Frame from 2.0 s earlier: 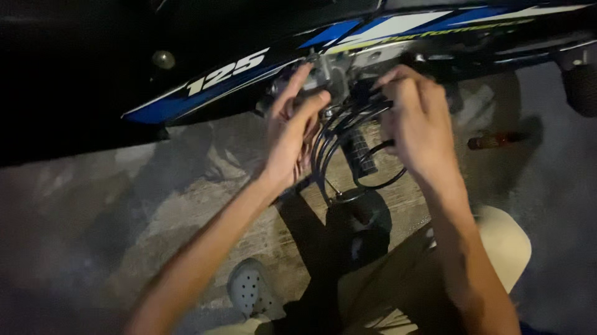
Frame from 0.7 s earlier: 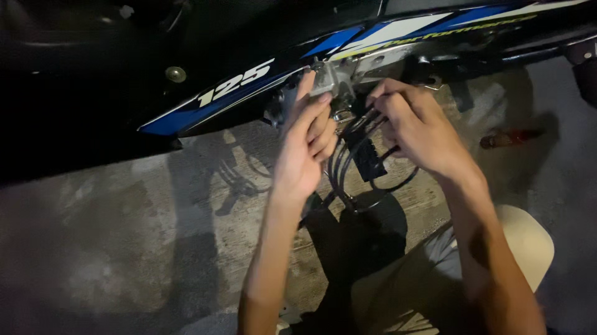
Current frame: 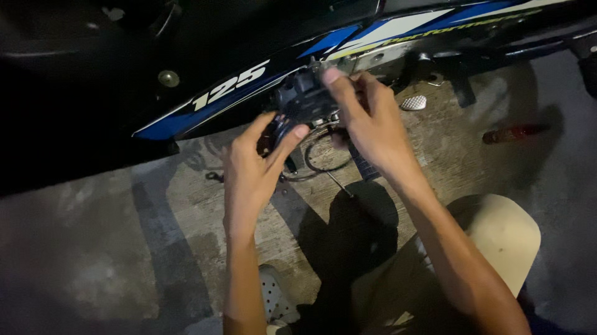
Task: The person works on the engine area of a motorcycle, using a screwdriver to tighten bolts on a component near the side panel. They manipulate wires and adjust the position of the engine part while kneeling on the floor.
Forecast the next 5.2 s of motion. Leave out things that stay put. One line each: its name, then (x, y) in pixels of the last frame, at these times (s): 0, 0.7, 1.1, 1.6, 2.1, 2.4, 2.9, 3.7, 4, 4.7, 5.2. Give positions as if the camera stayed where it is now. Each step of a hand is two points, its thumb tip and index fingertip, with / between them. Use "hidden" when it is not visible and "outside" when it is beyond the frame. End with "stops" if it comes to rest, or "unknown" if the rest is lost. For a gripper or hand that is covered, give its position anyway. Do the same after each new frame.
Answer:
black wire engine guard: (306, 126) (302, 106) (309, 104) (311, 98) (312, 98) (311, 100) (311, 101) (311, 101) (311, 103) (301, 105) (299, 107)
left hand: (302, 129)/(285, 122) (299, 120)/(264, 98) (204, 151)/(221, 159) (215, 137)/(234, 134) (213, 135)/(226, 137) (214, 136)/(223, 134) (213, 142)/(226, 134) (258, 121)/(262, 137) (263, 121)/(260, 145) (261, 124)/(256, 148) (260, 126)/(257, 147)
right hand: (335, 78)/(340, 107) (351, 84)/(345, 95) (358, 78)/(357, 90) (357, 80)/(353, 88) (355, 83)/(351, 92) (355, 84)/(346, 96) (361, 87)/(351, 98) (350, 85)/(345, 99) (338, 82)/(361, 77) (317, 70)/(337, 81) (311, 70)/(334, 72)

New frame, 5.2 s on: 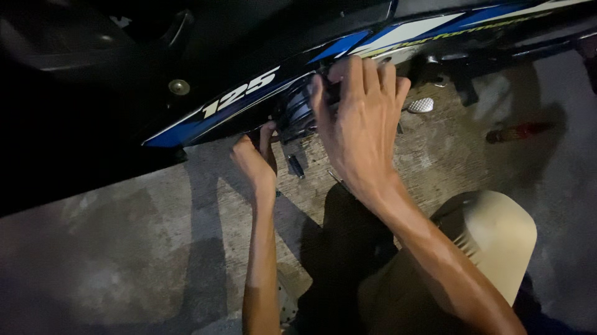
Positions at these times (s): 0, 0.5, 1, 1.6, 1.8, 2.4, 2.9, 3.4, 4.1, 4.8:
black wire engine guard: (300, 108) (300, 105) (299, 106) (300, 107) (300, 106) (300, 105) (304, 105) (309, 105) (323, 110) (325, 109)
orange-handled screwdriver: (336, 178) (336, 178) (336, 178) (336, 178) (336, 178) (336, 178) (336, 178) (336, 178) (338, 195) (357, 183)
small metal bolt: (324, 68) (325, 60) (326, 63) (327, 63) (326, 64) (326, 65) (325, 66) (334, 83) stops
left hand: (262, 128)/(260, 149) (257, 133)/(258, 147) (259, 129)/(260, 145) (257, 130)/(259, 148) (256, 131)/(259, 149) (252, 136)/(255, 147) (259, 128)/(257, 152) (264, 126)/(262, 134) (267, 127)/(263, 143) (275, 134)/(269, 152)
right hand: (316, 75)/(338, 76) (321, 72)/(333, 88) (317, 76)/(335, 85) (321, 73)/(334, 88) (318, 74)/(339, 84) (323, 67)/(335, 86) (331, 65)/(339, 79) (344, 101)/(351, 108) (346, 206)/(345, 191) (349, 197)/(345, 165)

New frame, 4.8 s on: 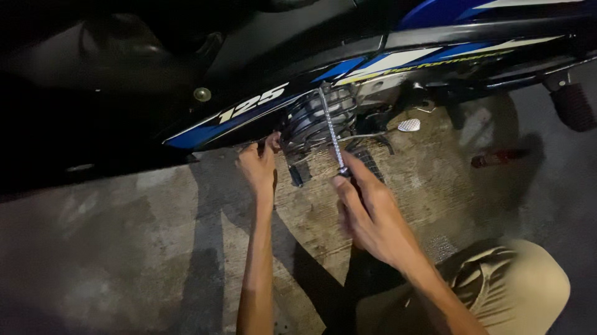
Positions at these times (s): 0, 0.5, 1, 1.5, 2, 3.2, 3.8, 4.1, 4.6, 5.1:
orange-handled screwdriver: (342, 166) (354, 160) (345, 170) (346, 168) (345, 173) (350, 170) (350, 171) stops
left hand: (269, 139)/(263, 156) (271, 134)/(260, 157) (268, 136)/(264, 151) (272, 135)/(262, 155) (274, 146)/(263, 162) (271, 134)/(262, 158) (268, 132)/(260, 158) (268, 136)/(277, 144) (282, 150)/(274, 134) (280, 156)/(284, 136)
right hand: (335, 183)/(333, 159) (341, 175)/(343, 150) (337, 182)/(347, 155) (338, 183)/(343, 159) (333, 191)/(339, 183) (363, 176)/(342, 183) (365, 191)/(350, 195) (359, 183)/(346, 192) (359, 188)/(350, 191) (365, 185)/(339, 194)

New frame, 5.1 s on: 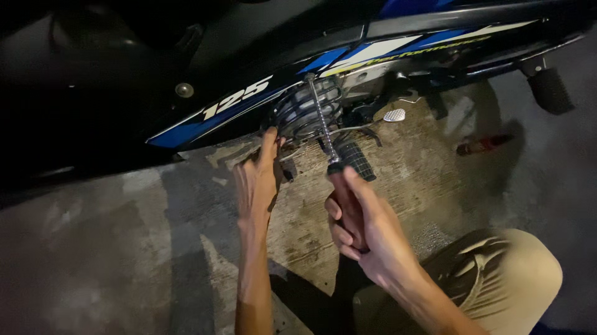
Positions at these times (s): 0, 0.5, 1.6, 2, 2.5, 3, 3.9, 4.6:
right hand: (353, 175)/(328, 185) (341, 180)/(332, 187) (347, 179)/(311, 189) (350, 175)/(319, 185) (348, 171)/(321, 185) (343, 176)/(331, 185) (358, 166)/(332, 177) (348, 173)/(328, 180)

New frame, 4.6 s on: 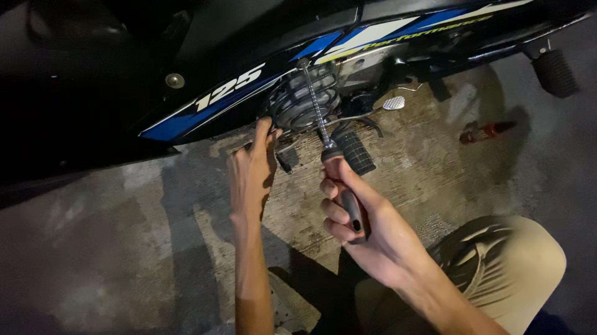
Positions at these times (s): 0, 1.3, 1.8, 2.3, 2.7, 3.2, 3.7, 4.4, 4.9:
black wire engine guard: (302, 99) (303, 98) (302, 100) (299, 100) (299, 104) (302, 114) (303, 131) (321, 181) (332, 182)
orange-handled screwdriver: (331, 153) (331, 150) (330, 153) (371, 117) (349, 110) (361, 123) (365, 127) (372, 159) (387, 158)
left hand: (269, 142)/(267, 122) (273, 139)/(269, 122) (274, 142)/(269, 124) (281, 119)/(283, 90) (273, 127)/(282, 96) (267, 122)/(282, 89) (273, 133)/(287, 106) (307, 121)/(297, 75) (315, 108)/(307, 72)
right hand: (348, 166)/(328, 174) (354, 163)/(330, 175) (347, 159)/(326, 177) (329, 129)/(344, 138) (321, 120)/(330, 107) (322, 133)/(338, 148) (326, 141)/(339, 149) (337, 186)/(369, 196) (353, 190)/(389, 197)

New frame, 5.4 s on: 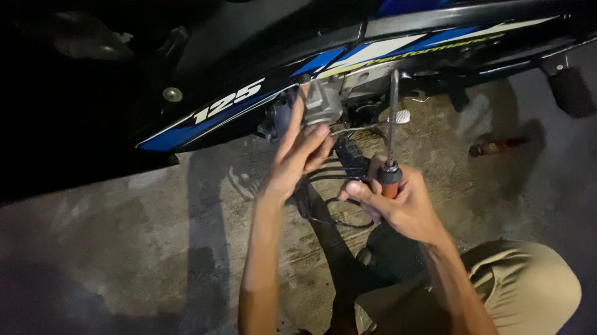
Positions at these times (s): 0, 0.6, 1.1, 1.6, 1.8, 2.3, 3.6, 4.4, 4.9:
black wire engine guard: (331, 188) (299, 154) (299, 132) (301, 123) (302, 120) (302, 118) (302, 120) (305, 116) (305, 116)
orange-handled screwdriver: (390, 162) (366, 124) (359, 130) (360, 123) (361, 122) (358, 124) (310, 224) stops
left hand: (320, 134)/(304, 91) (295, 155)/(280, 133) (283, 124)/(272, 110) (292, 128)/(272, 113) (289, 131)/(263, 117) (289, 131)/(264, 126) (300, 131)/(267, 127) (299, 129)/(272, 124) (300, 129)/(273, 124)
right hand: (353, 190)/(379, 199) (331, 140)/(336, 127) (327, 148)/(336, 133) (330, 138)/(336, 128) (331, 137)/(337, 127) (327, 135)/(335, 124) (339, 167)/(346, 166) (329, 105)/(321, 122) (330, 104)/(322, 121)

